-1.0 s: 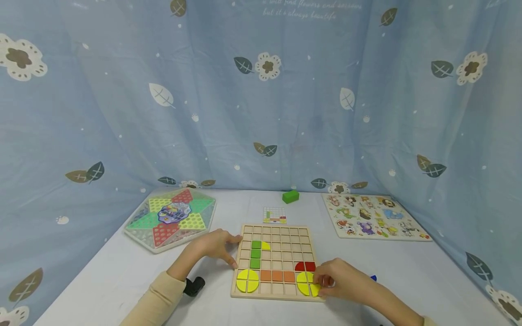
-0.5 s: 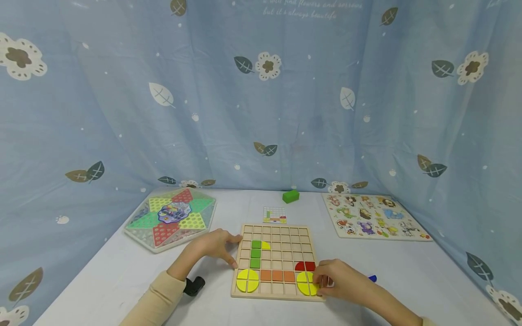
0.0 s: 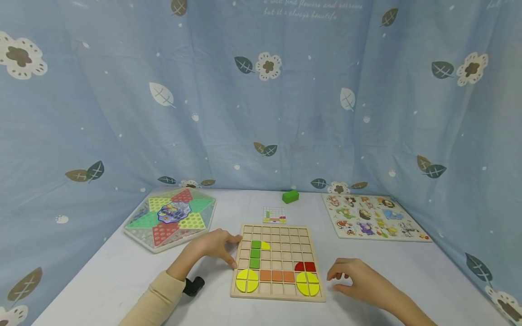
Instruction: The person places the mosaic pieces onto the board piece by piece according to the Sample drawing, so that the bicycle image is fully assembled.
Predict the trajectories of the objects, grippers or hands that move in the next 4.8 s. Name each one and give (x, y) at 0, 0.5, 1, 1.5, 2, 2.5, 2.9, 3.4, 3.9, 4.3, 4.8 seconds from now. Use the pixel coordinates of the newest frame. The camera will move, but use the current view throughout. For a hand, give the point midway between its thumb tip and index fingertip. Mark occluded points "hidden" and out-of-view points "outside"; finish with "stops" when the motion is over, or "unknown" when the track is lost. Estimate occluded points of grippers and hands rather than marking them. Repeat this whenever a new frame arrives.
blue semicircle mosaic piece: (372, 279) (372, 279) (372, 279) (371, 279) (369, 279) (353, 270) (333, 266) (312, 263) (288, 270) (277, 282) (276, 286)
right hand: (329, 291) (354, 292) (372, 287) (373, 287) (371, 287) (355, 278) (333, 273) (312, 269) (287, 276) (276, 287) (275, 291)

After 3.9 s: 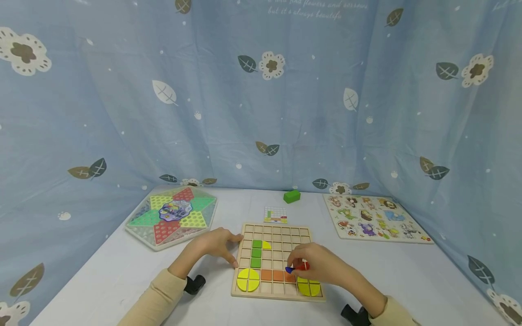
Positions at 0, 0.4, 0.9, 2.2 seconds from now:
blue semicircle mosaic piece: (290, 270) (279, 282) stops
left hand: (238, 254) (238, 254) (238, 255) (257, 213)
right hand: (289, 275) (278, 286) (276, 290) (303, 219)

